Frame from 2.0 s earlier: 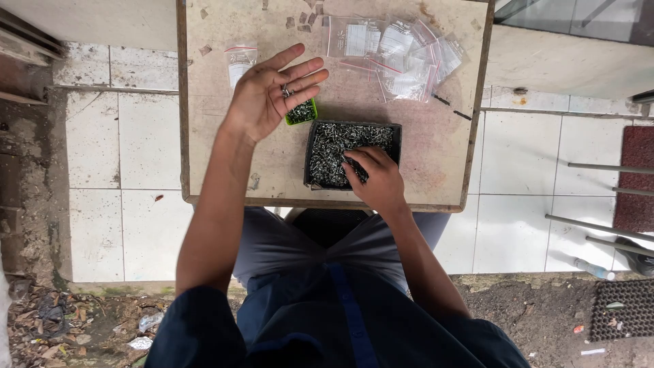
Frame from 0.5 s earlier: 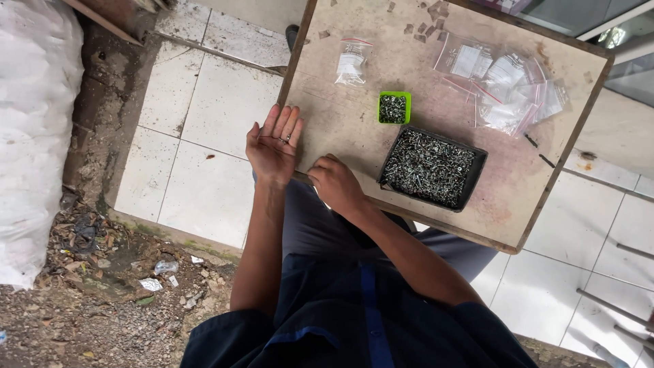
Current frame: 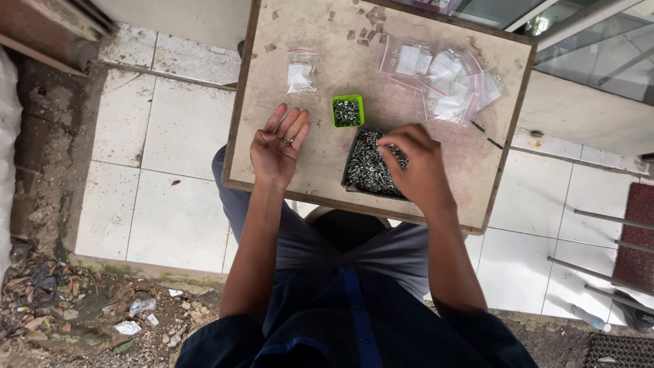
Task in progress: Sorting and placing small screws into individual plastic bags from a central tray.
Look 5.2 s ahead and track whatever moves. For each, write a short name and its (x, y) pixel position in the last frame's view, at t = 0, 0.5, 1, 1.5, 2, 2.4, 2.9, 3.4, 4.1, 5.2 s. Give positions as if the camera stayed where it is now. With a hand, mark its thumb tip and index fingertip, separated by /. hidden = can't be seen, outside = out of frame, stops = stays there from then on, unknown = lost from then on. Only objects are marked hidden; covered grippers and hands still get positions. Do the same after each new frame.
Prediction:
small green plastic cup: (347, 111) (347, 111) (347, 111) (340, 116) (344, 112) (349, 109) (349, 109) (349, 110) (360, 98) (364, 95)
clear zip bag with white label: (301, 72) (301, 72) (301, 72) (301, 72) (301, 72) (301, 72) (301, 72) (301, 72) (301, 72) (344, 105)
left hand: (275, 137)/(285, 108) (414, 170)/(437, 155) (395, 196)/(415, 189) (346, 130)/(340, 92) (349, 131)/(336, 89) (349, 130)/(338, 89) (349, 130)/(330, 85) (347, 128)/(341, 96) (347, 118)/(333, 61) (375, 139)/(339, 62)
right hand: (379, 148)/(379, 143) (394, 131)/(368, 135) (394, 128)/(389, 148) (342, 109)/(343, 104) (349, 98)/(343, 99) (362, 102)/(352, 88) (360, 98)/(363, 89) (412, 85)/(406, 89) (359, 127)/(367, 80) (368, 118)/(369, 77)

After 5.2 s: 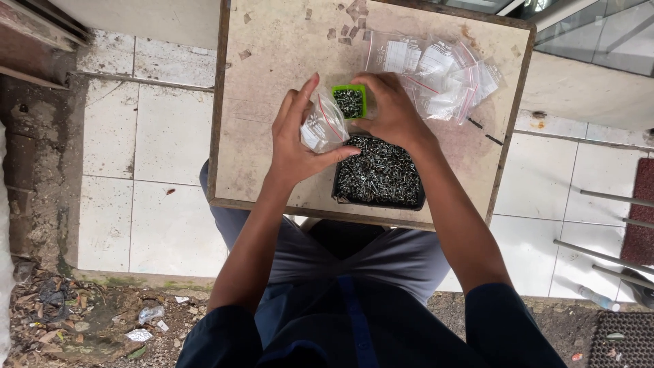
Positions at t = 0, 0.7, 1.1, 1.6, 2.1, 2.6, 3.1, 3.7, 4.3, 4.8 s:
small green plastic cup: (348, 101) (356, 100) (356, 100) (356, 100) (351, 103) (353, 101) (361, 98) (365, 95) (364, 88) (364, 88)
clear zip bag with white label: (323, 123) (339, 114) (337, 104) (340, 123) (304, 119) (326, 121) (338, 122) (345, 118) (348, 113) (348, 112)
left hand: (361, 153)/(314, 75) (365, 164)/(335, 95) (324, 117)/(323, 97) (354, 134)/(343, 100) (308, 126)/(306, 95) (330, 129)/(325, 98) (350, 122)/(334, 96) (356, 119)/(337, 92) (359, 114)/(336, 88) (361, 111)/(337, 87)
right hand: (355, 124)/(353, 81) (352, 113)/(355, 108) (348, 119)/(348, 117) (354, 120)/(353, 122) (355, 129)/(356, 71) (359, 126)/(353, 81) (372, 116)/(359, 75) (384, 105)/(363, 72) (387, 99)/(358, 73) (383, 93)/(354, 83)

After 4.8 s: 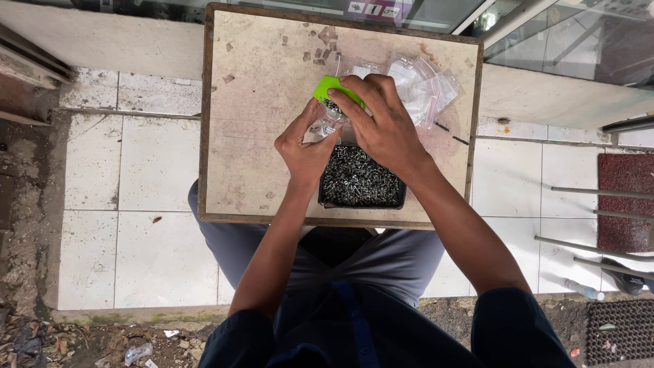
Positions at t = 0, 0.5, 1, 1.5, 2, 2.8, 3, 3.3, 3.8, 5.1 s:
small green plastic cup: (336, 94) (332, 97) (328, 111) (341, 113) (349, 126) stops
clear zip bag with white label: (326, 123) (326, 125) (323, 128) (302, 126) (301, 123) (321, 126) (329, 125) (327, 127) (306, 134) (324, 125)
left hand: (338, 120)/(314, 99) (340, 120)/(315, 99) (341, 120)/(317, 101) (319, 122)/(290, 98) (330, 130)/(292, 88) (322, 118)/(318, 113) (322, 116)/(318, 107) (320, 116)/(316, 115) (304, 132)/(290, 125) (324, 119)/(322, 120)
right hand: (354, 100)/(328, 92) (353, 102)/(331, 94) (354, 114)/(335, 112) (348, 130)/(360, 88) (311, 146)/(306, 127) (335, 115)/(336, 108) (340, 117)/(342, 111) (341, 116)/(344, 118) (326, 126)/(323, 97) (341, 117)/(341, 111)

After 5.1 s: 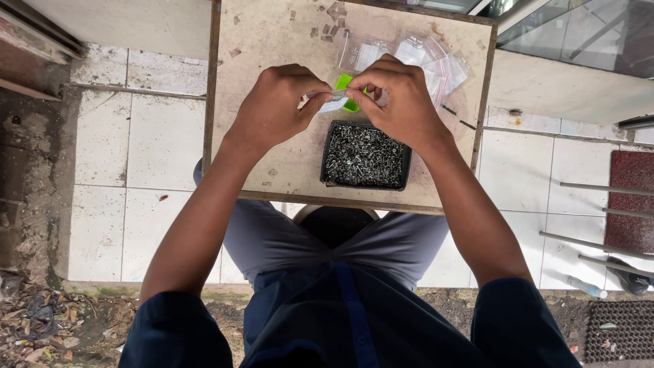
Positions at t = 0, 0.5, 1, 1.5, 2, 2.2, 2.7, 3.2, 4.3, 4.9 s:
clear zip bag with white label: (329, 101) (324, 101) (321, 89) (317, 93) (319, 90) (304, 83) (267, 44) (266, 31) (268, 25) (268, 25)
clear zip bag with white label: (363, 54) (363, 54) (363, 54) (363, 54) (363, 54) (363, 54) (363, 54) (363, 54) (379, 45) (340, 139)
left hand: (330, 95)/(328, 96) (326, 103)/(308, 97) (309, 66)/(286, 42) (328, 115)/(335, 99) (309, 103)/(306, 96) (298, 90)/(295, 86) (260, 43)/(267, 50) (301, 74)/(277, 40) (351, 58)/(350, 52) (322, 131)/(327, 137)
right hand: (347, 93)/(348, 87) (343, 98)/(349, 95) (335, 86)/(333, 87) (336, 86)/(343, 55) (333, 86)/(334, 82) (330, 89)/(331, 80) (358, 114)/(355, 111) (356, 120)/(355, 118) (357, 113)/(355, 114) (361, 135)/(356, 117)

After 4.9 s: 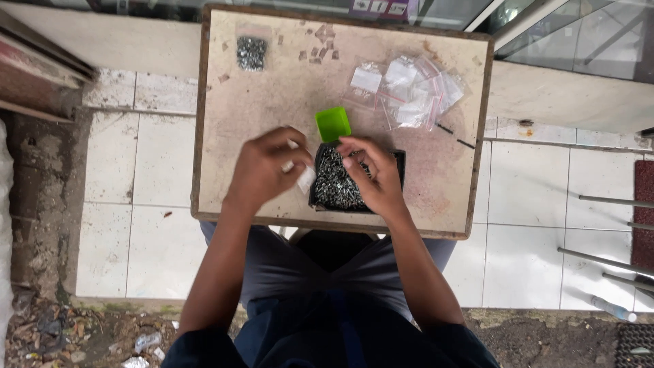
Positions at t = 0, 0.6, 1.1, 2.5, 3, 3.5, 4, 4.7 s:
clear zip bag with white label: (302, 174) (300, 161) (320, 171) (332, 147) (336, 160) (325, 159) (286, 155) (284, 155)
left hand: (304, 155)/(308, 162) (330, 184)/(318, 197) (292, 163)/(291, 157) (317, 161)/(323, 133) (333, 168)/(335, 131) (324, 167)/(322, 137) (292, 167)/(284, 138) (292, 168)/(283, 135)
right hand: (345, 159)/(340, 140) (314, 176)/(315, 165) (328, 173)/(338, 165) (347, 144)/(351, 142) (342, 154)/(344, 138) (339, 152)/(340, 132) (354, 182)/(350, 179) (326, 194)/(323, 171)

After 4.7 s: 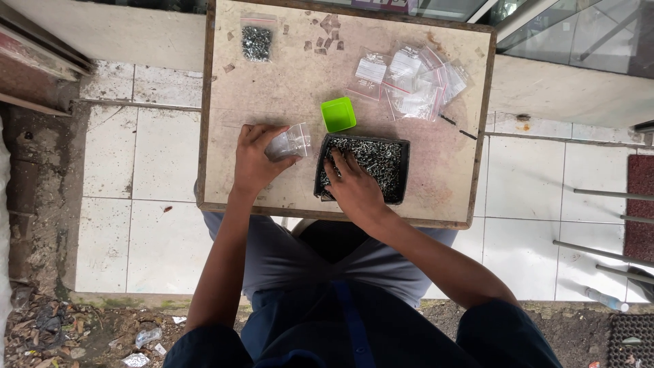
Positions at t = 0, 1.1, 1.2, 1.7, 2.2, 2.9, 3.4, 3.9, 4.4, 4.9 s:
handful of small screws: hidden (370, 157) (365, 159) hidden hidden hidden (375, 170) (344, 176) stops
left hand: (296, 157)/(288, 124) (296, 154)/(287, 132) (296, 154)/(287, 132) (299, 157)/(287, 131) (364, 126)/(371, 119) (378, 133)/(384, 126) (334, 158)/(350, 152) (332, 152)/(346, 149) (331, 153)/(347, 142) (335, 153)/(354, 137)
right hand: (329, 184)/(327, 160) (360, 129)/(366, 146) (352, 133)/(358, 152) (346, 143)/(350, 164) (362, 164)/(363, 181) (386, 155)/(381, 176) (387, 137)/(376, 166) (388, 150)/(375, 177) (382, 166)/(364, 184) (374, 183)/(361, 188)

